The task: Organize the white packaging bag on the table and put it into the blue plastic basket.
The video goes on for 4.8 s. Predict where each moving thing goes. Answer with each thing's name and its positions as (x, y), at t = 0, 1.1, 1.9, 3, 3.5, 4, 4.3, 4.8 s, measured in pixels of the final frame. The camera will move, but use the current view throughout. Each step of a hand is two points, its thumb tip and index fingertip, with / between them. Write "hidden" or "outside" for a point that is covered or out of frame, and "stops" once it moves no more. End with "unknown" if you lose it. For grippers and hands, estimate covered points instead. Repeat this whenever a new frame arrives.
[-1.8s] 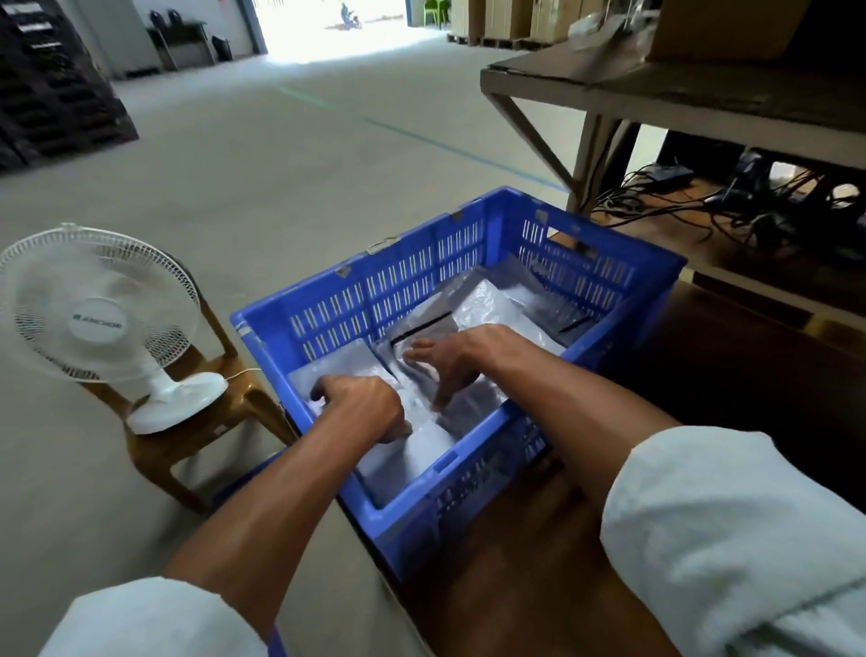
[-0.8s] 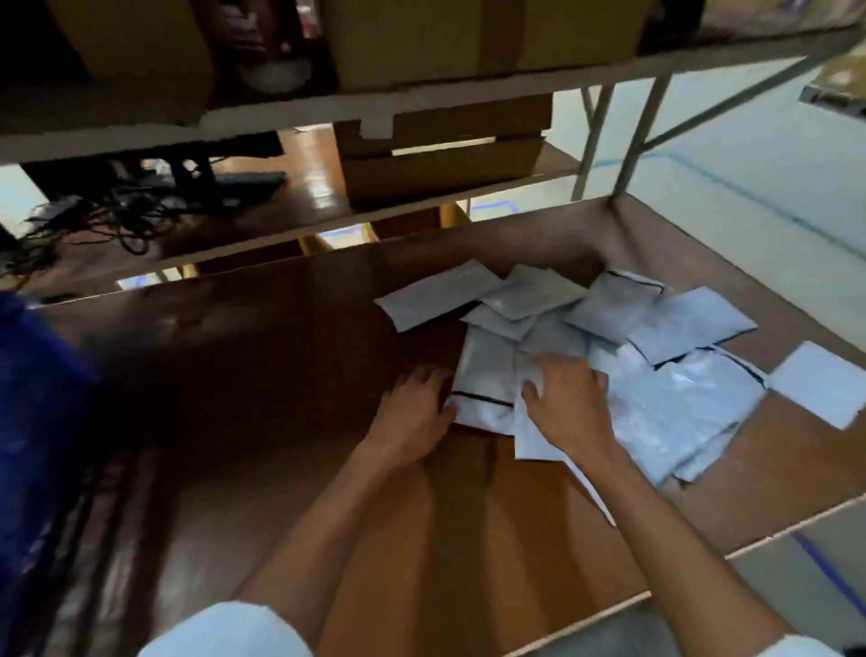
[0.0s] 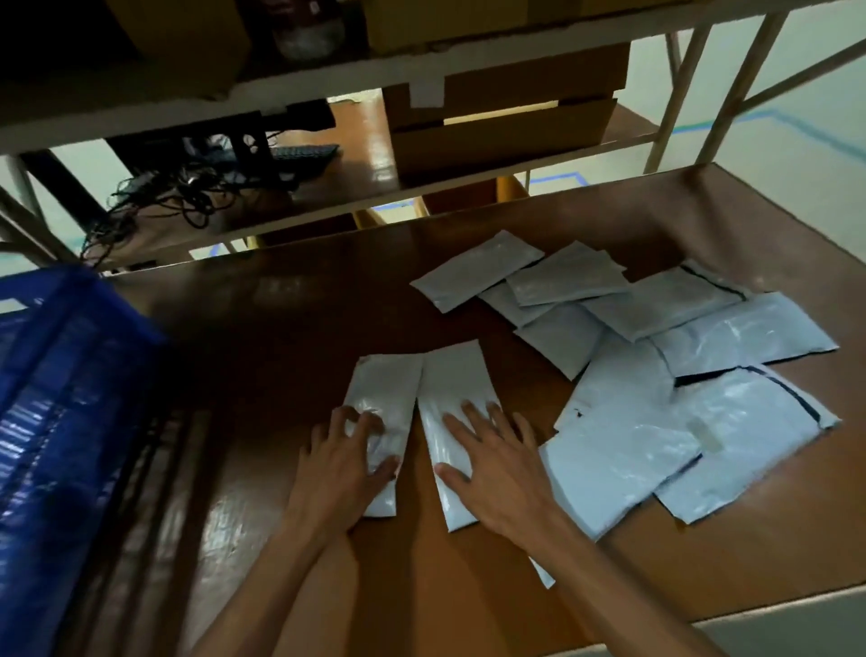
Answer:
white bag with black stripe: (379, 427) (65, 497) outside outside outside stops
long white packaging bag: (460, 427) (322, 435) (179, 416) (62, 370) outside stops
long white packaging bag: (616, 467) (616, 467) (616, 467) (616, 467) (616, 467) (616, 467) (546, 481) (444, 453)
white bag with black stripe: (622, 386) (622, 386) (622, 386) (622, 386) (622, 386) (622, 386) (622, 386) (606, 399)
left hand: (397, 460)/(379, 424) (108, 491)/(59, 448) outside outside outside (318, 375)/(310, 346) (530, 476)/(530, 427) (468, 482)/(461, 437)
right hand: (439, 459)/(447, 411) (257, 455)/(250, 432) (118, 409)/(124, 350) (31, 395)/(17, 393) outside (409, 345)/(396, 329) (583, 395)/(593, 369) (566, 396)/(585, 370)

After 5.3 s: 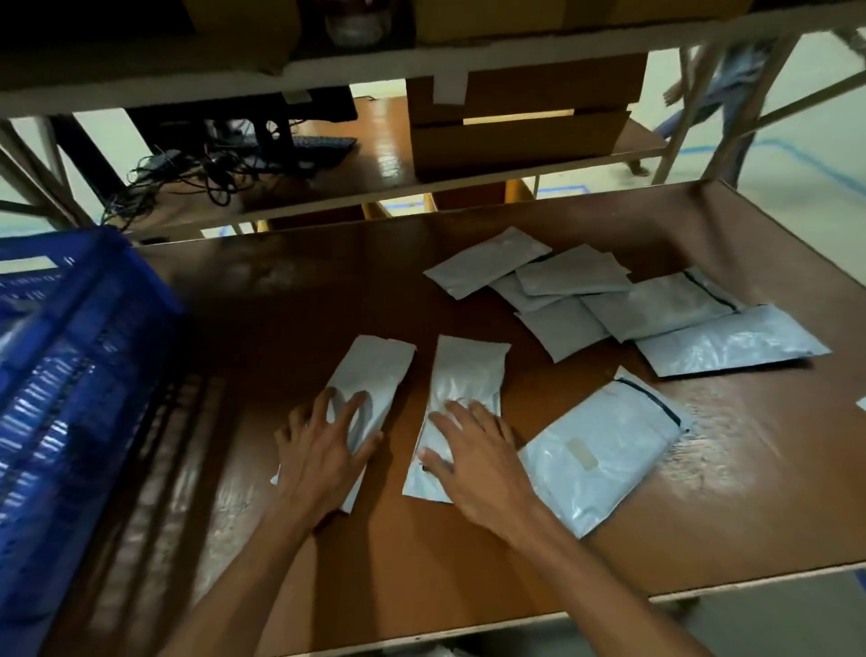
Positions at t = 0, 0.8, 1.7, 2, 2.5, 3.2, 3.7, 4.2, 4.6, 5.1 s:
long white packaging bag: (355, 413) (332, 412) outside outside outside hidden hidden hidden hidden hidden
white bag with black stripe: (457, 417) (443, 409) outside outside outside hidden hidden hidden hidden hidden
white bag with black stripe: (602, 450) (602, 450) (602, 450) (602, 450) (602, 450) (602, 450) (627, 439) (520, 414) (424, 402) (340, 418)
long white packaging bag: (731, 341) (731, 341) (731, 341) (731, 341) (731, 341) (731, 341) (731, 341) (712, 366) (518, 430) (492, 430)
left hand: (380, 433)/(363, 397) (363, 423)/(344, 381) outside outside outside (353, 368)/(348, 338) (646, 490)/(659, 437) (526, 446)/(528, 395) (447, 425)/(439, 381) (375, 426)/(365, 376)
right hand: (424, 443)/(432, 406) (419, 401)/(415, 356) outside outside outside (438, 357)/(431, 332) (704, 387)/(711, 364) (637, 376)/(645, 372) (530, 446)/(538, 455) (456, 419)/(446, 388)

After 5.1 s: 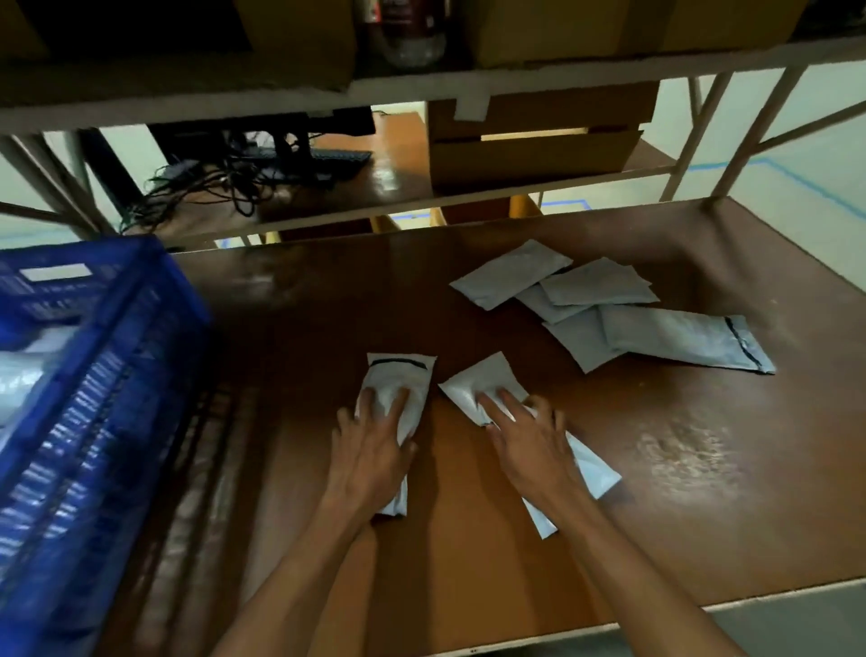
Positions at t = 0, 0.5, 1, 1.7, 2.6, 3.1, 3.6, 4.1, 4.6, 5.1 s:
white bag with black stripe: (390, 427) (18, 335) outside (10, 389) hidden hidden hidden hidden hidden hidden
long white packaging bag: (528, 440) (264, 328) outside (91, 340) hidden hidden hidden hidden hidden hidden
long white packaging bag: (510, 274) (510, 274) (510, 274) (510, 274) (510, 274) (510, 274) (502, 286) (469, 332) (431, 354) (394, 360)
white bag with black stripe: (683, 337) (683, 337) (683, 337) (683, 337) (683, 337) (683, 337) (683, 337) (621, 355) (580, 365) (574, 373)
small white packaging bag: (597, 283) (597, 283) (597, 283) (597, 283) (597, 283) (597, 283) (582, 294) (529, 351) (477, 375) (477, 375)
small white packaging bag: (548, 306) (548, 306) (548, 306) (548, 306) (548, 306) (548, 306) (535, 327) (484, 406) (292, 382) (292, 382)
small white packaging bag: (586, 340) (586, 340) (586, 340) (586, 340) (586, 340) (586, 340) (588, 355) (566, 406) (544, 415) (544, 415)
left hand: (414, 436)/(403, 385) (101, 357)/(31, 281) outside (36, 359)/outside (367, 328)/(362, 294) (532, 306)/(518, 271) (487, 321)/(502, 297) (508, 369)/(492, 332) (455, 379)/(448, 343) (412, 376)/(403, 343)
right hand: (493, 429)/(482, 398) (229, 317)/(204, 262) outside (72, 357)/(70, 348) (482, 321)/(469, 302) (592, 300)/(605, 277) (555, 313)/(562, 290) (529, 361)/(532, 334) (548, 415)/(539, 363) (533, 384)/(554, 349)

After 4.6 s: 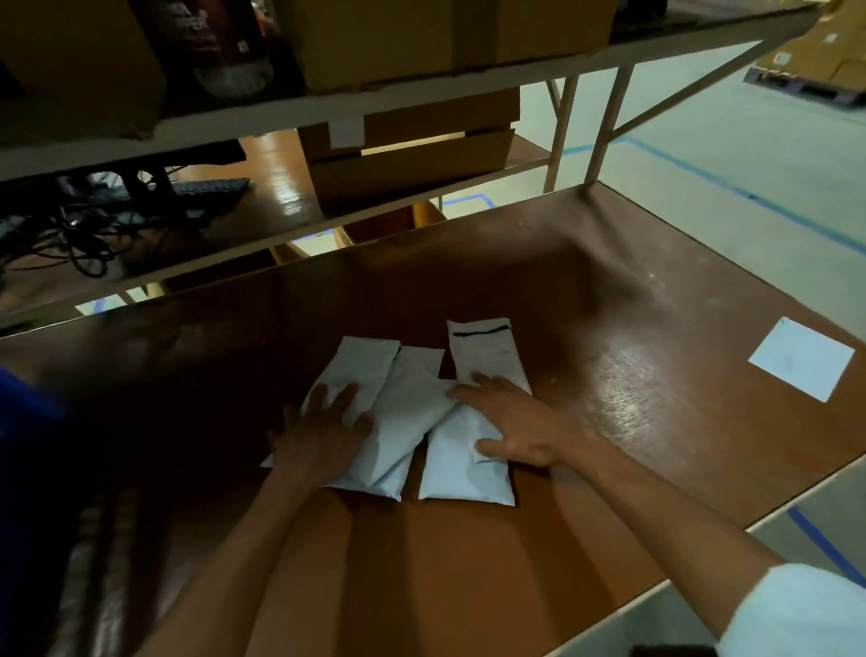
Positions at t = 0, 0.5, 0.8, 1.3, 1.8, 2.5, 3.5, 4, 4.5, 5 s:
long white packaging bag: (338, 400) (298, 417) (211, 409) outside outside outside outside stops
white bag with black stripe: (490, 379) (489, 385) (438, 348) (162, 327) outside outside outside stops
small white packaging bag: (406, 420) (406, 420) (406, 420) (406, 420) (406, 420) (406, 420) (406, 420) (143, 499) (115, 592) outside
small white packaging bag: (395, 447) (395, 447) (395, 447) (395, 447) (395, 447) (395, 447) (395, 447) (219, 490) (225, 490) (157, 517)
left hand: (370, 421)/(357, 382) (321, 430)/(306, 393) (243, 427)/(219, 378) outside outside outside (269, 461)/(233, 429) (226, 510)/(181, 470) (212, 543)/(156, 516) (89, 569)/outside
right hand: (470, 437)/(452, 384) (451, 405)/(466, 363) (398, 377)/(414, 320) (166, 389)/(155, 302) outside outside (357, 418)/(345, 392) (277, 491)/(265, 460) (260, 515)/(246, 465) (212, 493)/(180, 477)

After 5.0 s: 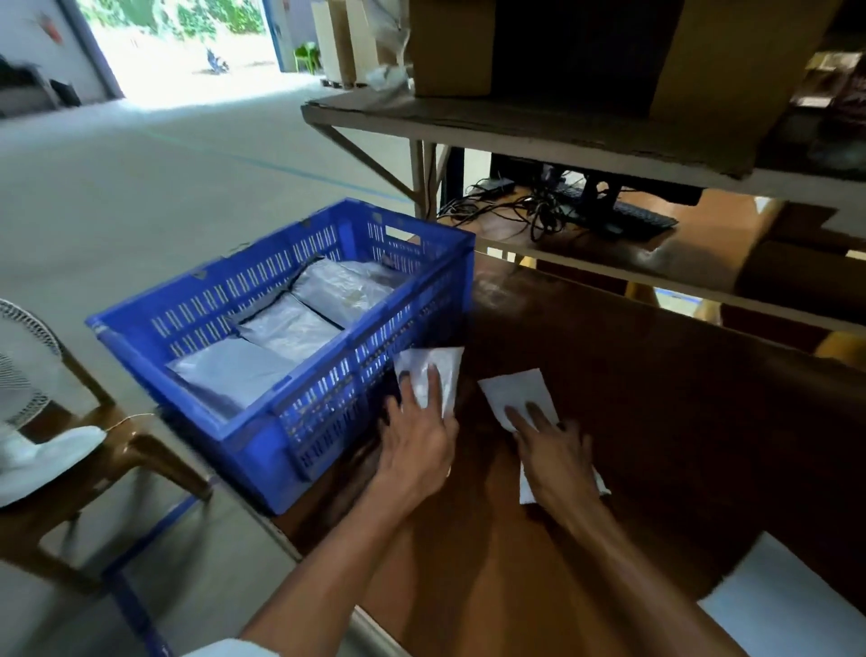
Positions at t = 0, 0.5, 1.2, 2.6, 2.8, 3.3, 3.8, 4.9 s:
small white packaging bag: (426, 400) (356, 341) (438, 430) (349, 298) (352, 306) stops
small white packaging bag: (534, 427) (459, 297) (513, 407) (382, 282) (374, 271) stops
small white packaging bag: (785, 607) (785, 607) (785, 607) (785, 607) (785, 607) (785, 607) (784, 636) (259, 271)
left hand: (451, 411)/(431, 364) (407, 351)/(401, 298) (463, 461)/(469, 412) (360, 283)/(333, 265) (363, 268)/(330, 247) (645, 496)/(638, 444) (743, 632)/(739, 571) (274, 319)/(236, 246)
right hand: (518, 433)/(508, 404) (457, 272)/(449, 245) (499, 428)/(494, 393) (385, 297)/(381, 283) (385, 253)/(390, 249) (707, 502)/(715, 464) (765, 630)/(763, 588) (291, 281)/(254, 240)

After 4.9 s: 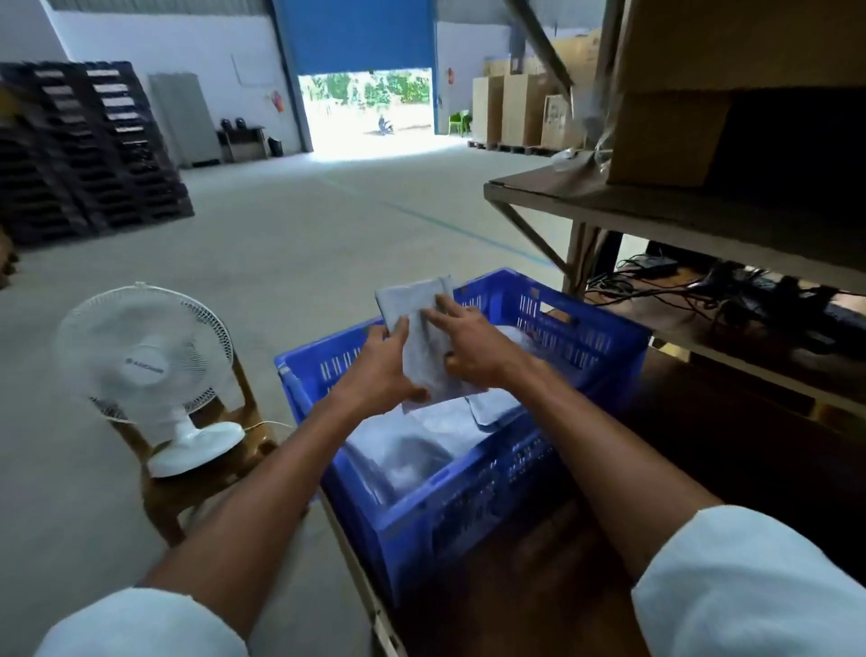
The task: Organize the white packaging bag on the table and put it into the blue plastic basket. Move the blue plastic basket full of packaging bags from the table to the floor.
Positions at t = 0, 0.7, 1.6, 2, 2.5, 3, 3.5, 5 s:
blue plastic basket: (460, 420) (460, 420) (460, 420) (460, 420) (461, 418) (493, 513) hidden hidden
long white packaging bag: (399, 454) (399, 454) (399, 454) (399, 454) (399, 454) (389, 549) hidden hidden
small white packaging bag: (497, 383) (497, 383) (497, 383) (497, 383) (497, 383) (549, 471) hidden hidden
small white packaging bag: (521, 345) (521, 345) (521, 345) (521, 345) (521, 345) (600, 422) hidden hidden
small white packaging bag: (426, 341) (411, 405) (430, 409) (430, 409) (430, 409) (441, 491) hidden hidden
left hand: (433, 394)/(410, 314) (427, 447)/(394, 399) (368, 384)/(364, 354) (336, 339)/(339, 306) (330, 369)/(353, 352) (305, 422)/(356, 403) unknown
right hand: (454, 356)/(426, 309) (457, 419)/(413, 394) (471, 376)/(464, 351) (455, 376)/(488, 346) (427, 476)/(464, 454) outside/(446, 656) unknown

